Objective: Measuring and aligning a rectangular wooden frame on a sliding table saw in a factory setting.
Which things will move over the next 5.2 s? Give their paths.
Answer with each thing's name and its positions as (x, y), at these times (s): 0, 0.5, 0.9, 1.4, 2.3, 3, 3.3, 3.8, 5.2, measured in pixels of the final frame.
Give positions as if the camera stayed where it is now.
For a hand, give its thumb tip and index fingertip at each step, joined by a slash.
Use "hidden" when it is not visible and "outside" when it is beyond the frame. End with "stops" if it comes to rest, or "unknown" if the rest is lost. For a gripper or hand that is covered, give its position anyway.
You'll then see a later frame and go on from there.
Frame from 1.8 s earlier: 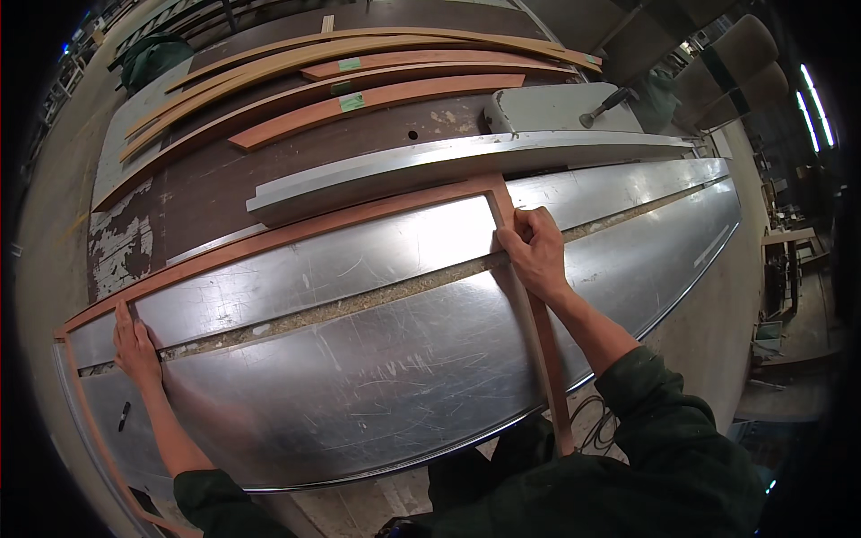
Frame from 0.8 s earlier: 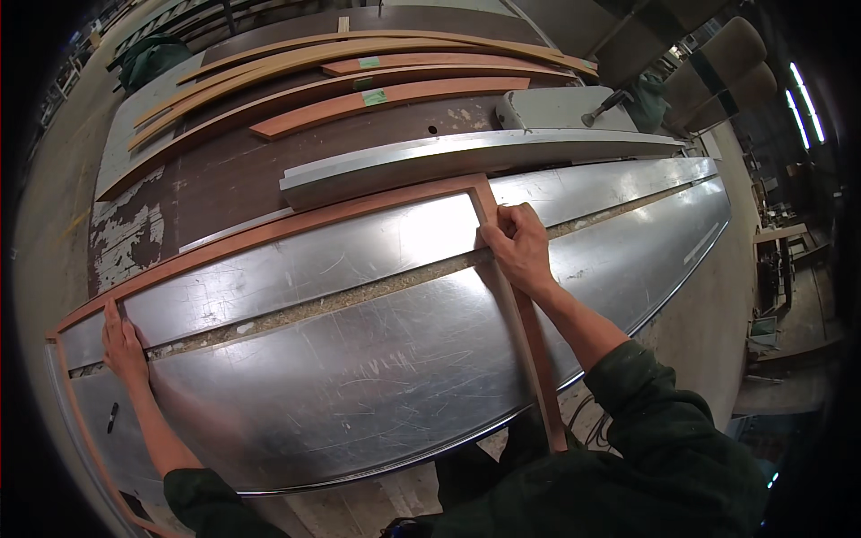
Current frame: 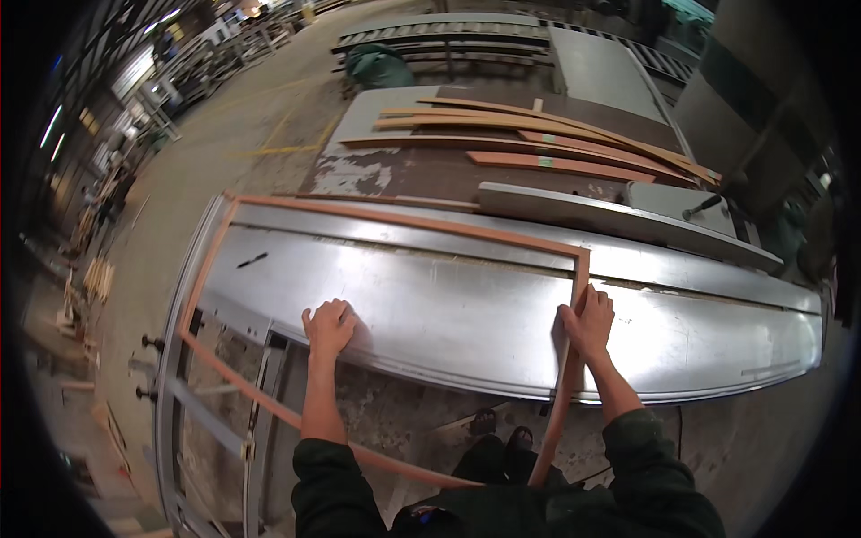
rectangular reddish wooden frame: (383, 343) (375, 331) (401, 329) (389, 343) (360, 316) (339, 371) (258, 367) (291, 417) (272, 365)
thin wooden offcut strip: (357, 199) (373, 199) (388, 194) (220, 112) hidden hidden hidden hidden hidden
black marker pen: (253, 260) (253, 260) (253, 260) (253, 260) (252, 277) (219, 442) (209, 528) outside (257, 451)
aluminium sliding saw table with crosscut fence: (457, 307) (457, 307) (457, 307) (457, 307) (457, 307) (457, 307) (457, 307) (457, 307) (385, 293)
left hand: (346, 315)/(344, 312) (372, 207)/(369, 203) (393, 197)/(393, 195) (180, 138)/(177, 133) (264, 291)/(264, 290) (247, 429)/(245, 431) (225, 507)/(227, 511) (296, 536)/outside (266, 448)/(269, 462)
right hand: (566, 310)/(587, 289) (553, 337)/(577, 306) (559, 331)/(580, 308) (590, 335)/(606, 307) (563, 423)/(592, 413) (590, 463)/(597, 455) (550, 388)/(557, 379) (359, 296)/(367, 292) (366, 343)/(337, 322)

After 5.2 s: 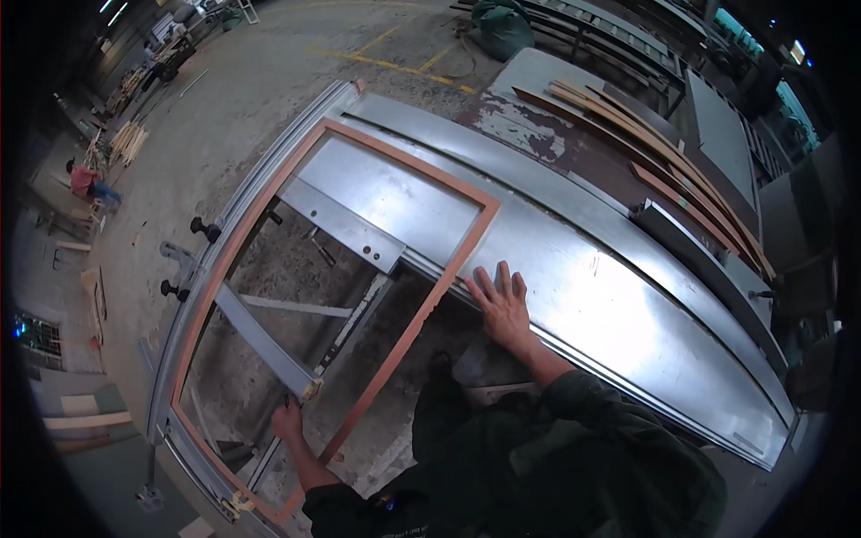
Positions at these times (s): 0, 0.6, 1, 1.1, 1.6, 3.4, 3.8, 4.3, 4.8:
rectangular reddish wooden frame: (316, 289) (329, 298) (325, 293) (324, 291) (315, 295) (318, 298) (323, 283) (357, 257) (357, 243)
black marker pen: (287, 401) (297, 417) (291, 411) (292, 411) (291, 410) hidden hidden hidden hidden
aluminium sliding saw table with crosscut fence: (565, 276) (582, 275) (572, 274) (573, 275) (570, 263) (552, 275) stops
left hand: (293, 394)/(288, 409) (298, 406)/(297, 416) (294, 401)/(295, 410) (294, 400)/(293, 410) (297, 401)/(295, 408) (366, 444)/(352, 445) (360, 437)/(356, 439) (331, 329)/(317, 321) (319, 158)/(285, 149)
right hand: (488, 307)/(468, 278) (511, 318)/(494, 291) (501, 311)/(484, 282) (499, 309)/(482, 280) (496, 307)/(479, 277) (426, 183)/(413, 165) (434, 176)/(421, 155) (457, 135)/(451, 126) (454, 136)/(447, 126)

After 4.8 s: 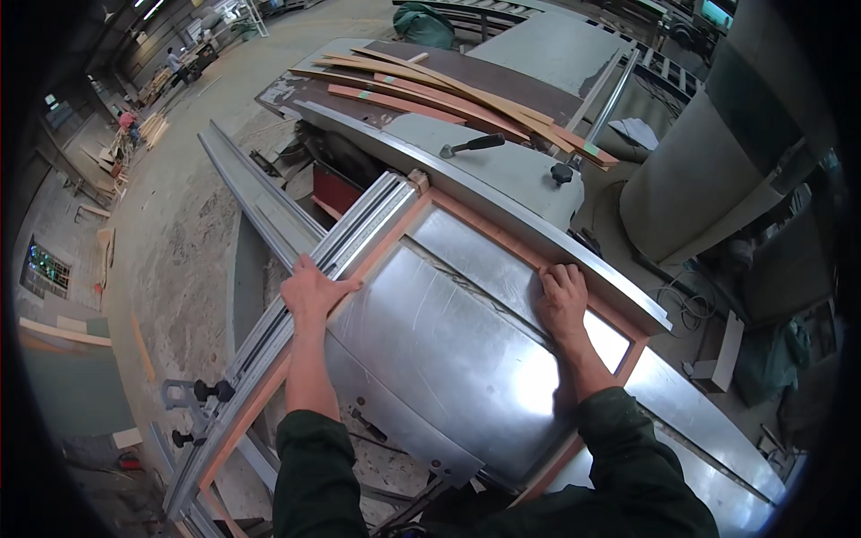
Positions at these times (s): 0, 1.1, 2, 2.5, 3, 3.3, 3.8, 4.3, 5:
rectangular reddish wooden frame: (404, 383) (426, 386) (411, 375) (413, 375) (416, 377) (418, 375) (432, 380) (444, 386) (447, 389)
left hand: (354, 290)/(303, 266) (346, 280)/(292, 264) (346, 278)/(289, 260) (346, 276)/(289, 260) (345, 274)/(290, 261) (344, 274)/(290, 262) stops
right hand: (549, 286)/(543, 272) (554, 460)/(542, 434) (550, 453)/(539, 428) (549, 453)/(539, 426) (549, 453)/(538, 425) (547, 452)/(537, 424) stops

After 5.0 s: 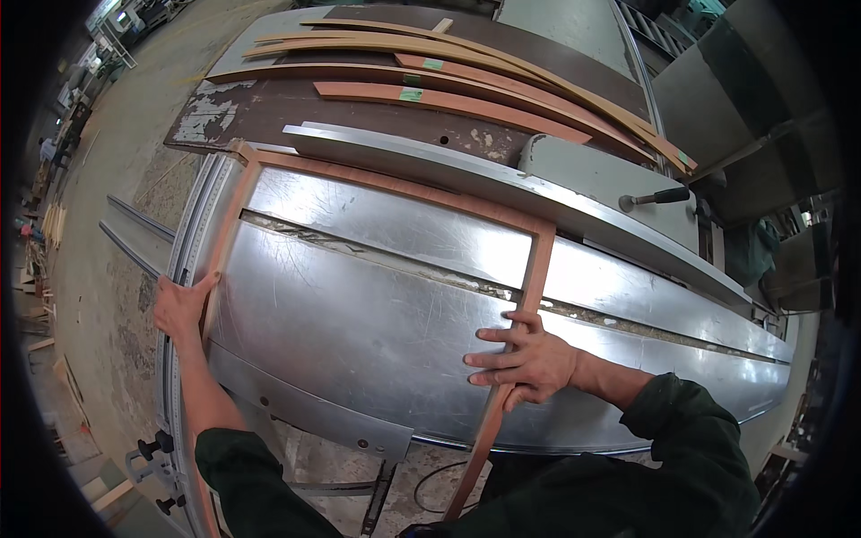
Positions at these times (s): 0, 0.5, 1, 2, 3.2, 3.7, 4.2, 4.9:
rectangular reddish wooden frame: (347, 370) (350, 370) (349, 374) (351, 376) (327, 411) (320, 484) (319, 525) (315, 465)
aluminium sliding saw table with crosscut fence: (495, 339) (500, 341) (503, 340) (503, 339) (529, 382) (564, 496) (564, 496) (646, 405)
left hand: (214, 280)/(171, 288) (212, 278)/(166, 287) (210, 280)/(163, 284) (204, 278)/(155, 278) (231, 373)/(210, 367) outside outside outside
right hand: (505, 411)/(475, 381) (504, 412)/(475, 380) (503, 411)/(473, 380) (499, 409)/(468, 378) (499, 400)/(471, 354) (502, 393)/(476, 341) (486, 427)/(466, 371) (511, 431)/(469, 419)

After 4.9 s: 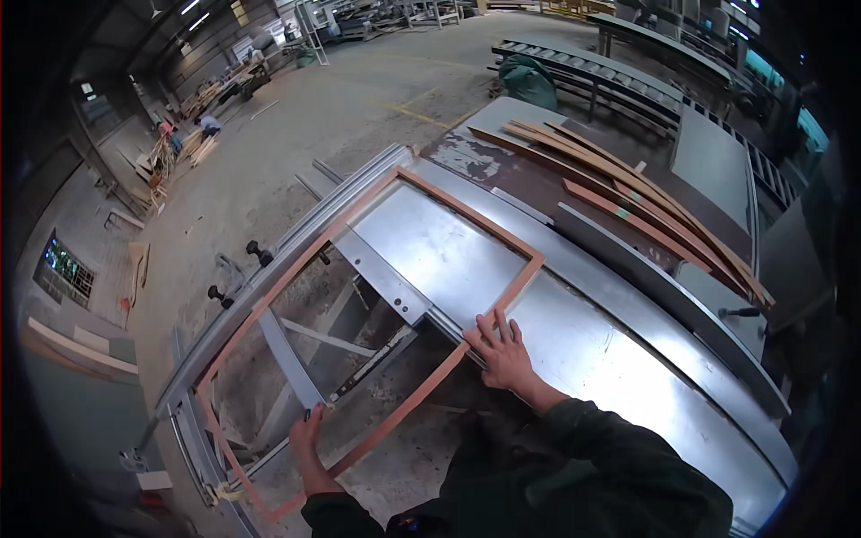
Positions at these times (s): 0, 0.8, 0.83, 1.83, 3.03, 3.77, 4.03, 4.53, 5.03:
rectangular reddish wooden frame: (357, 323) (378, 369) (379, 367) outside outside (672, 533) (674, 497) (666, 492) (642, 475)
black marker pen: (307, 414) (341, 488) (345, 495) outside hidden outside outside outside outside
aluminium sliding saw table with crosscut fence: (572, 336) (615, 367) (618, 371) (733, 516) (733, 516) (733, 516) (723, 488) (714, 476) (702, 468)
left hand: (321, 406)/(312, 421) (368, 492)/(345, 488) (373, 504)/(348, 497) outside unknown
right hand: (491, 371)/(468, 333) (533, 404)/(511, 367) (534, 406)/(513, 369) outside unknown

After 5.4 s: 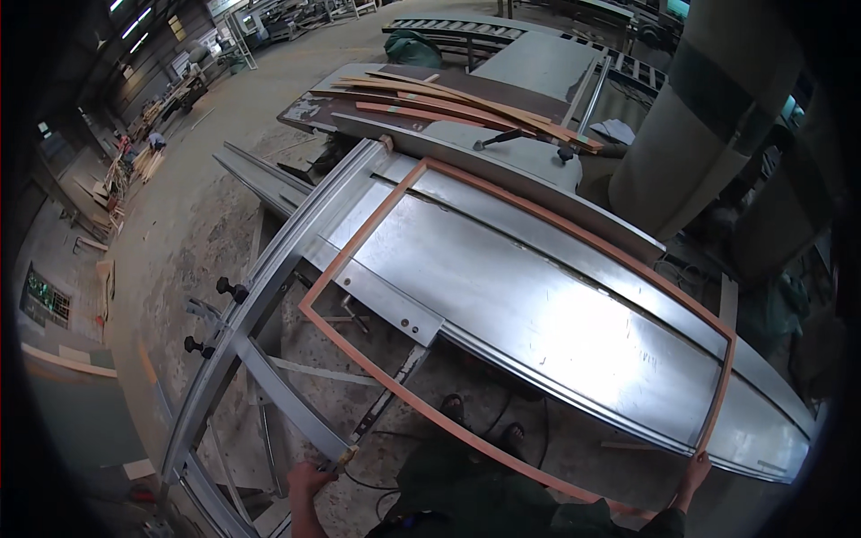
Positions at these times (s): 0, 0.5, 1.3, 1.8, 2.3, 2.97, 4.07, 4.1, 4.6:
rectangular reddish wooden frame: (531, 330) (515, 324) (478, 283) (470, 278) (486, 304) (489, 327) (478, 287) (476, 287) (443, 262)
aluminium sliding saw table with crosscut fence: (572, 309) (544, 284) (521, 285) (515, 283) (518, 294) (531, 305) (513, 293) (513, 291) (496, 275)
left hand: (335, 478)/(318, 473) (314, 282)/(290, 276) (356, 196)/(329, 188) (360, 188)/(331, 183) (360, 188)/(330, 183) (355, 184)/(323, 182) (343, 182)/(314, 178) stops
right hand: (697, 451)/(699, 455) (692, 448)/(694, 451) (685, 455)/(685, 455) (689, 453)/(690, 455) (630, 329)/(645, 320) (587, 260)/(614, 258) (564, 240)/(590, 232) (565, 241)/(590, 232) (578, 258)/(602, 239)

